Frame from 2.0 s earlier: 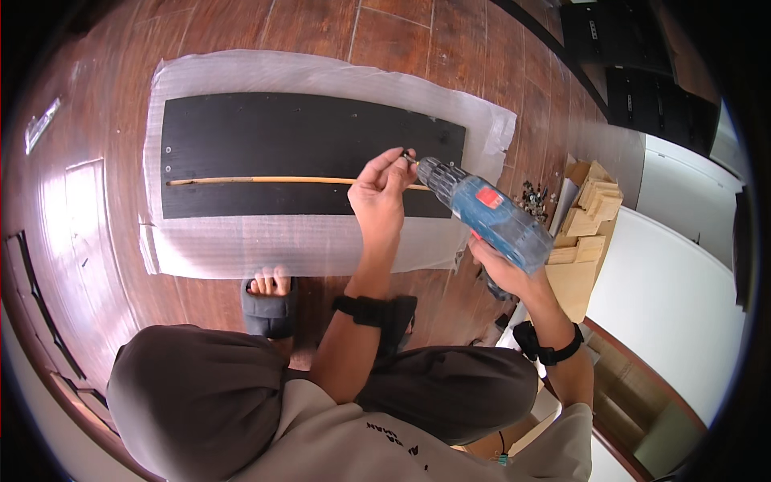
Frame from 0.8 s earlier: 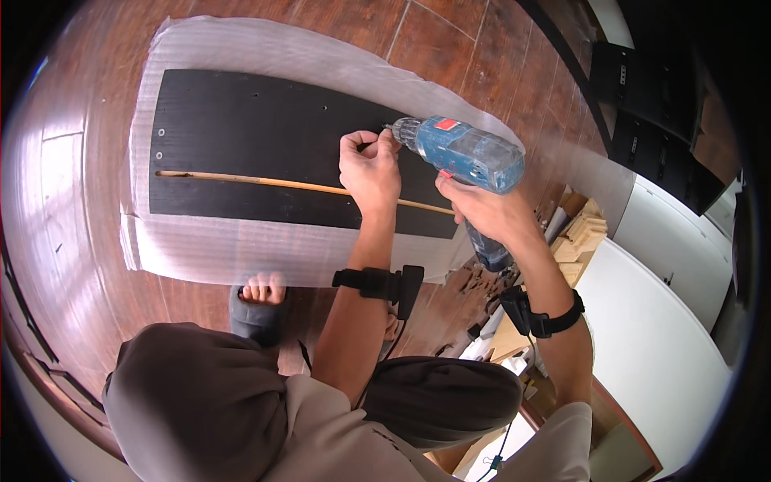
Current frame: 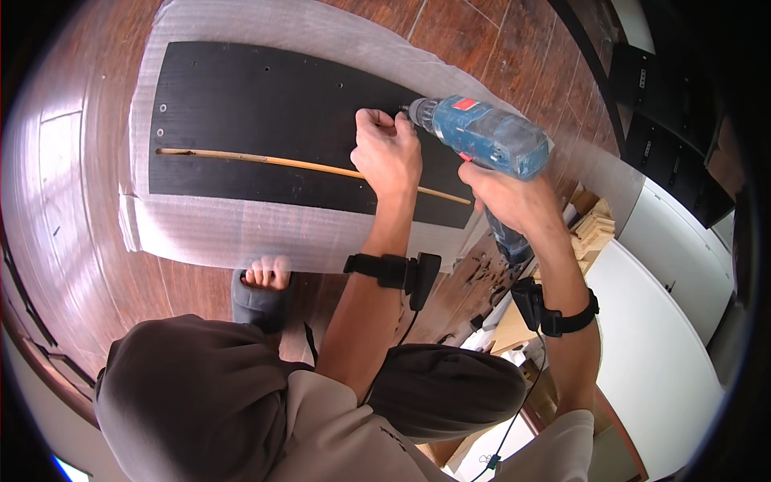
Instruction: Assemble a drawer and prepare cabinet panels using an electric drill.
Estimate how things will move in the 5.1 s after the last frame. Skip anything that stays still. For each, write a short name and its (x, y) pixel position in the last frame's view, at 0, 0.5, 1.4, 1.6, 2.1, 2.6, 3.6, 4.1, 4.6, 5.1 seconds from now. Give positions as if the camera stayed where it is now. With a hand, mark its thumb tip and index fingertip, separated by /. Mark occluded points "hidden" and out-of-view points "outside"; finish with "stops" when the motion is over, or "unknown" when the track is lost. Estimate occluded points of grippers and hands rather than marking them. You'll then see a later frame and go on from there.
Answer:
blue cordless drill: (484, 135) (473, 137) (423, 275) (423, 275) (423, 275) (423, 275) (423, 275) (423, 275) (423, 267) (528, 277)
small black fitting with screw: hidden hidden hidden hidden hidden (472, 268) (480, 258) (468, 266) (453, 214) (457, 190)
left hand: (400, 118)/(389, 126) (391, 118)/(381, 129) (383, 150)/(371, 144) (394, 198)/(388, 190) (452, 256)/(445, 245) (461, 256)/(456, 253) (465, 247)/(466, 238) (452, 262)/(451, 252) (442, 210)/(442, 202) (438, 187)/(439, 164)
right hand: (467, 168)/(473, 173) (480, 162)/(489, 148) (438, 270)/(443, 257) (506, 252)/(511, 250) (490, 257)/(492, 254) (489, 261)/(492, 256) (466, 260)/(467, 252) (457, 269)/(457, 260) (422, 280)/(447, 260) (491, 286)/(491, 281)

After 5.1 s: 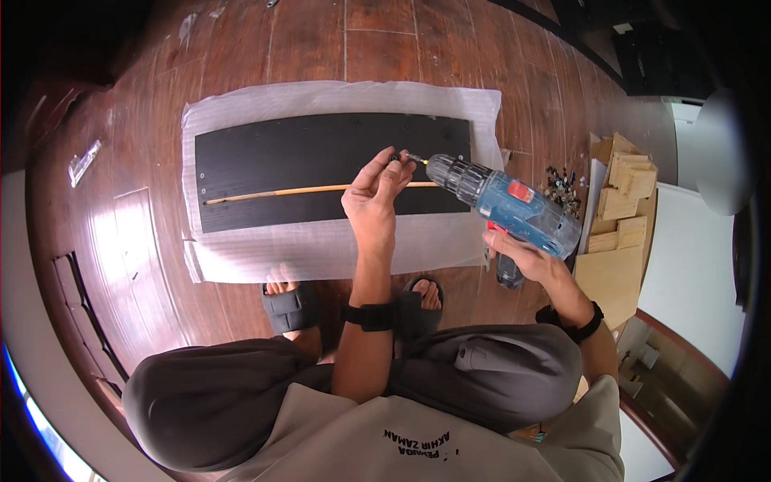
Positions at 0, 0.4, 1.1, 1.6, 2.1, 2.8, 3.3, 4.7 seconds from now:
blue cordless drill: (516, 210) (454, 169) (373, 115) (341, 98) (339, 98) (450, 188) (456, 282) (456, 279)
small black fitting with screw: (398, 157) (354, 142) (315, 128) (312, 133) (308, 132) (305, 128) stops
left hand: (391, 165)/(390, 150) (357, 152)/(355, 141) (327, 134)/(324, 137) (320, 136)/(322, 145) (318, 136)/(316, 143) (305, 140)/(303, 143) (322, 149)/(316, 146) (371, 198)/(367, 193)
right hand: (487, 236)/(490, 235) (442, 204)/(451, 202) (378, 152)/(380, 145) (352, 132)/(363, 121) (354, 124)/(362, 118) (461, 217)/(465, 167) (459, 298)/(472, 273) (542, 205)/(544, 200)

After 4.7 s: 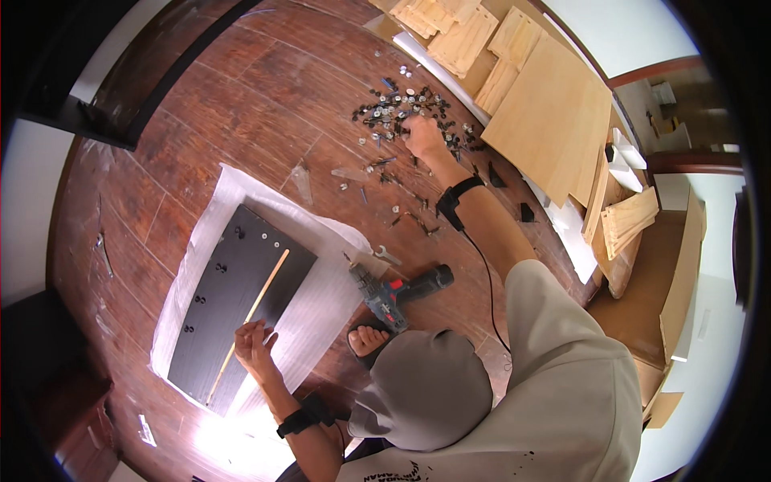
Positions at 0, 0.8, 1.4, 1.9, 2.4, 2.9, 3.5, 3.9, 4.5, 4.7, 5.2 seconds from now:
blue cordless drill: (385, 298) (385, 298) (385, 298) (385, 298) (385, 298) (385, 298) (385, 298) (383, 288) (392, 240) (263, 286) (212, 329)
small black fitting with screw: hidden hidden hidden hidden (336, 267) (338, 271) (340, 281) (263, 296) (214, 338) (207, 340) (199, 353)
left hand: (257, 326)/(254, 323) (284, 309)/(282, 303) (333, 276)/(328, 270) (319, 287)/(317, 281) (336, 278)/(336, 272) (337, 281)/(337, 276) (347, 278)/(339, 270) (274, 287)/(278, 281) (227, 322)/(227, 315) (224, 326)/(222, 319) (218, 340)/(213, 332)
right hand: (403, 134)/(402, 126) (385, 167)/(383, 160) (451, 120)/(450, 116) (450, 128)/(453, 127) (343, 265)/(339, 264) (346, 269)/(341, 268) (357, 274)/(349, 268) (384, 281)/(371, 252) (401, 262)/(383, 254) (296, 312)/(297, 302) (247, 352)/(249, 342)

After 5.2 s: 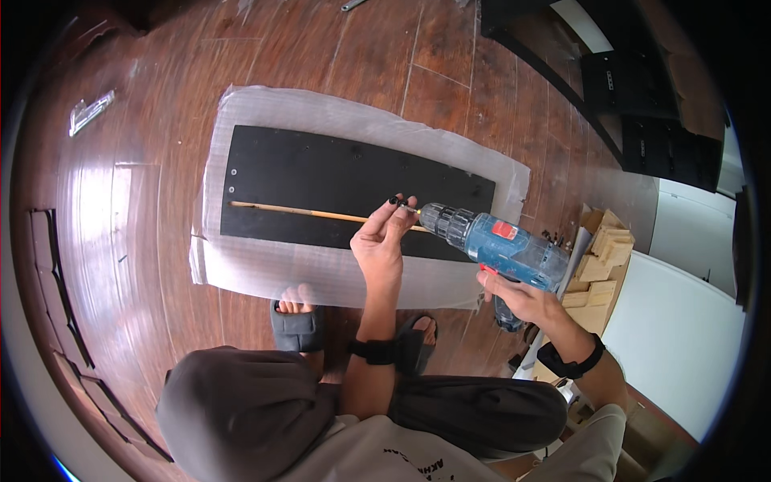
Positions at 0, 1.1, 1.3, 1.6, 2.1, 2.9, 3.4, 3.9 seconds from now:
blue cordless drill: (506, 247) (389, 155) (380, 162) (367, 184) (360, 175) (360, 140) (428, 137) (464, 329)
small black fitting with screw: (395, 201) (309, 147) stops
left hand: (398, 211)/(397, 199) (319, 165)/(318, 157) (315, 166)/(315, 157) (315, 170)/(316, 161) (315, 167)/(318, 157) (314, 177)/(316, 168) (316, 170)/(312, 162) (338, 188)/(338, 176)
right hand: (478, 279)/(481, 275) (379, 185)/(382, 177) (374, 191)/(377, 173) (372, 205)/(370, 167) (368, 199)/(369, 165) (362, 165)/(376, 148) (437, 177)/(437, 141) (469, 341)/(481, 325)

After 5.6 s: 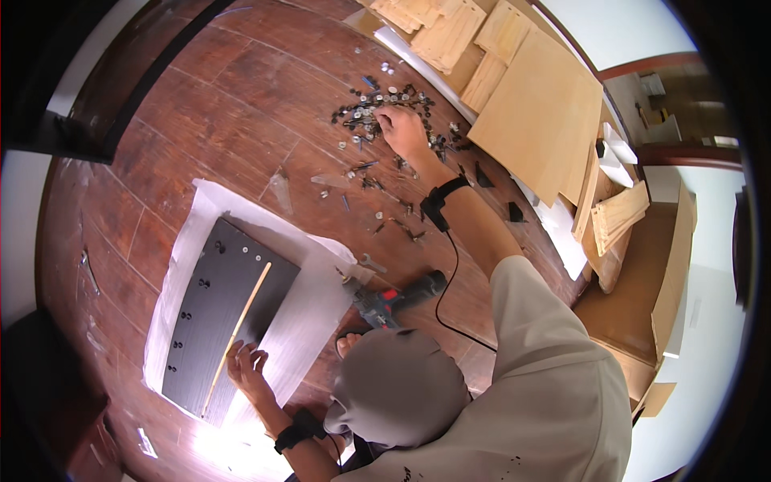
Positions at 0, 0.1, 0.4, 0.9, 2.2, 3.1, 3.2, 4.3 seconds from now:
blue cordless drill: (385, 304) (385, 304) (385, 304) (385, 304) (385, 304) (368, 316) (367, 318) (130, 399)
small black fitting with screw: hidden hidden hidden (319, 172) (307, 324) (231, 358) (229, 358) (153, 408)
left hand: (242, 351)/(240, 343) (244, 355)/(241, 347) (246, 361)/(245, 354) (278, 322)/(277, 312) (320, 314)/(319, 307) (242, 338)/(243, 333) (239, 341)/(240, 336) (165, 390)/(163, 379)
right hand: (378, 120)/(373, 113) (372, 117)/(369, 111) (344, 125)/(340, 120) (327, 171)/(326, 161) (321, 312)/(316, 301) (377, 282)/(362, 245) (365, 278)/(350, 237) (158, 403)/(158, 397)

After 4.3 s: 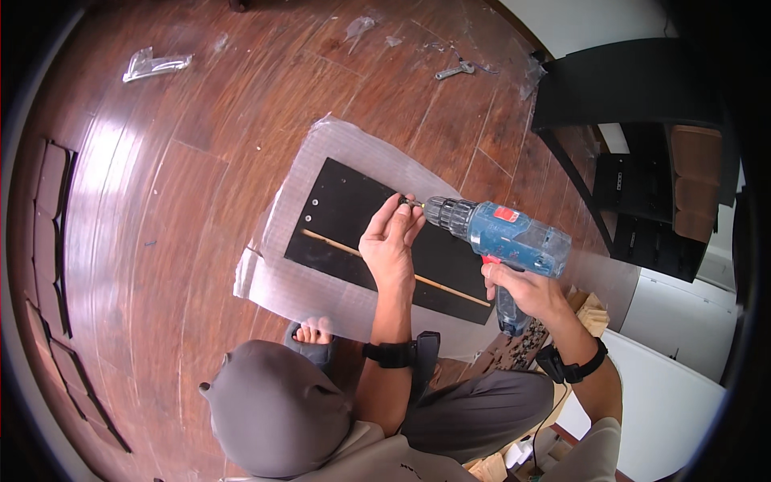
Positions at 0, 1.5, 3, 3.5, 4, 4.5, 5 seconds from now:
blue cordless drill: (508, 237) (395, 181) (573, 300) (467, 373) (449, 372) stops
small black fitting with screw: (404, 199) (363, 190) hidden (288, 145) stops
left hand: (401, 208)/(398, 196) (352, 189)/(348, 200) (369, 232)/(368, 231) (407, 274)/(411, 245) (429, 316)/(441, 287) (418, 310)/(438, 282) unknown
right hand: (486, 267)/(485, 265) (392, 207)/(396, 200) (569, 316)/(580, 289) (466, 392)/(485, 379) (415, 368)/(430, 351) (488, 361)/(490, 359) (512, 332)/(516, 331)

